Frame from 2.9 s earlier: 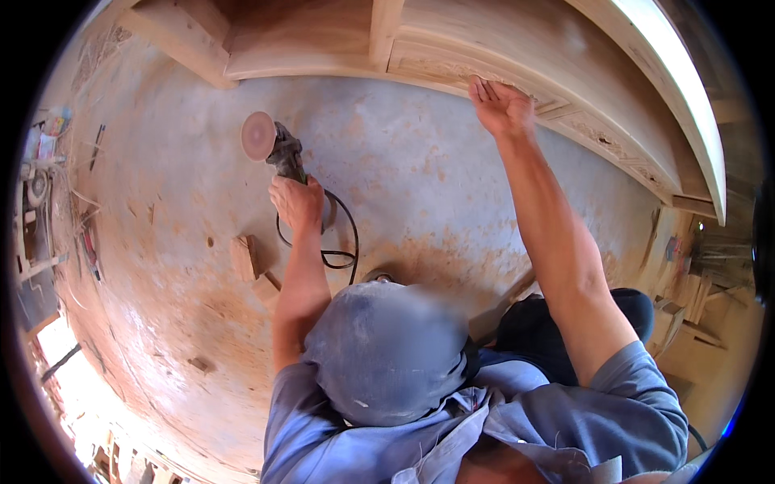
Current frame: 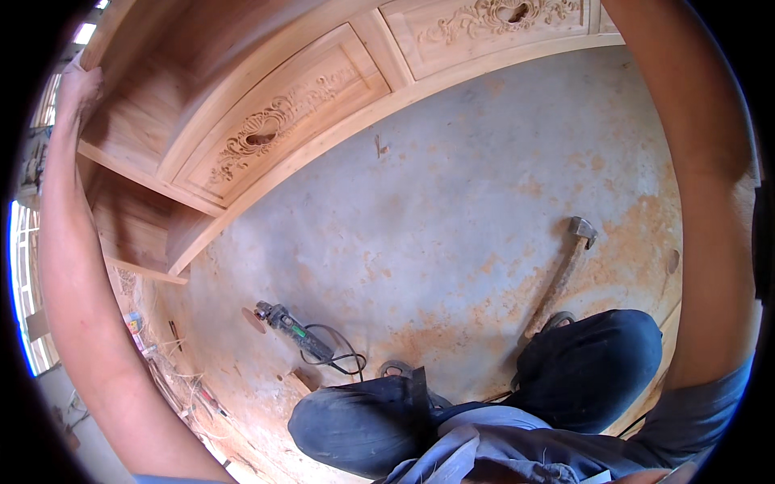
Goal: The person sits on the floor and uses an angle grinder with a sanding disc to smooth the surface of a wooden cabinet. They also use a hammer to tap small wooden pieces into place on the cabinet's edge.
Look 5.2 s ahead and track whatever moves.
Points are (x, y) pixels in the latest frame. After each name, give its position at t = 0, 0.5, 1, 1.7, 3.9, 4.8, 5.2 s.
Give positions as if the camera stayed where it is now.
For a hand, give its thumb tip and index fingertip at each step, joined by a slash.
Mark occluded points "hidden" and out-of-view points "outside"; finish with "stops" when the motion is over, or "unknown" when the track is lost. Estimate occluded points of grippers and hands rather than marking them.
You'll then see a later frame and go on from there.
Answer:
wide carved wooden drawer: (276, 121) (276, 121) (276, 121) (256, 167) (242, 199) (286, 160) (281, 163)
left hand: (95, 71)/(100, 51) (94, 72)/(98, 56) (89, 72)/(95, 57) (200, 297)/(165, 258) (76, 110)/(67, 94) (70, 145)/(55, 135) (73, 198)/(67, 150)

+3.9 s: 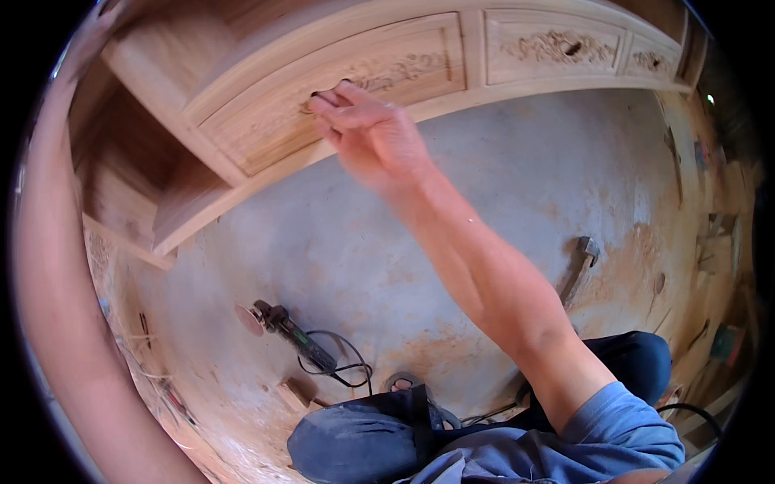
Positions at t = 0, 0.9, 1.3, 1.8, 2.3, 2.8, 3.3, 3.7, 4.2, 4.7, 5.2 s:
angle grinder with orange sanding disc: (293, 336) (293, 336) (293, 336) (293, 336) (293, 336) (319, 346) (546, 264) (585, 248) (569, 227) (556, 198) (550, 203)
wide carved wooden drawer: (325, 97) (385, 77) (378, 78) (373, 137) (387, 182) stops
right hand: (333, 119)/(350, 99) (336, 130)/(344, 103) (346, 139)/(362, 116) (361, 171)/(356, 140) (373, 248)/(364, 222) (531, 285)/(509, 277) (573, 336)/(548, 307) (613, 306)/(585, 290) (609, 281)/(579, 269) (589, 244)/(571, 235) (579, 244)/(562, 239)

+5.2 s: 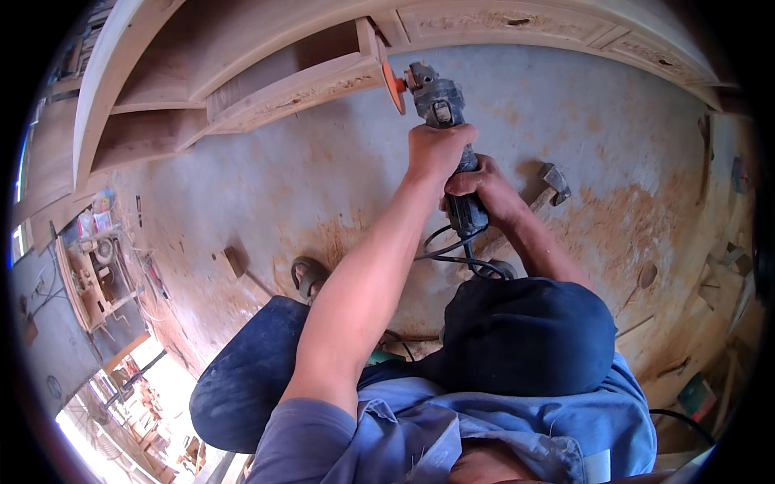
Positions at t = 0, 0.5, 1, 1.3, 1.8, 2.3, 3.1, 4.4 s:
angle grinder with orange sanding disc: (451, 139) (447, 135) (448, 135) (450, 135) (446, 150) (407, 150) (440, 148) (295, 185)
left hand: (470, 132)/(466, 140) (467, 127)/(463, 135) (469, 131)/(465, 137) (472, 128)/(467, 136) (464, 158)/(456, 159) (423, 164)/(411, 160) (413, 153)/(409, 146) (324, 178)/(334, 182)
right hand: (450, 188)/(443, 178) (449, 182)/(441, 175) (449, 187)/(442, 177) (450, 189)/(443, 178) (432, 199)/(430, 186) (380, 201)/(380, 186) (413, 196)/(416, 179) (359, 247)/(360, 214)

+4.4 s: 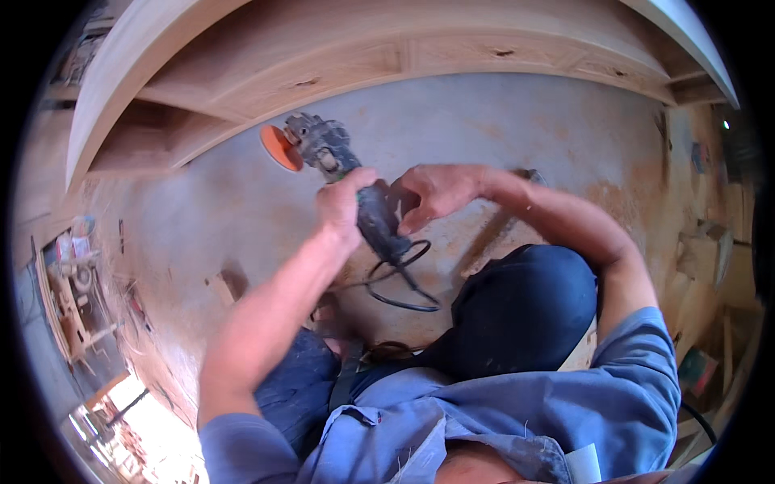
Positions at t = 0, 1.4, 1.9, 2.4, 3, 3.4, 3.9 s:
angle grinder with orange sanding disc: (344, 177) (263, 214) (257, 215) (247, 220) (249, 227) (235, 215) (246, 200)
wide carved wooden drawer: (308, 82) (323, 76) (326, 84) (334, 81) (325, 110) stops
left hand: (369, 173)/(375, 179) (272, 212)/(281, 212) (265, 223)/(275, 212) (254, 236)/(268, 214) (253, 243)/(266, 219) (232, 240)/(249, 212) (250, 207)/(264, 199)
right hand: (408, 232)/(398, 208) (334, 72)/(338, 62) (339, 92)/(344, 84) (337, 76)/(346, 75) (312, 158)/(324, 142) (244, 272)/(252, 238) (247, 252)/(254, 223)

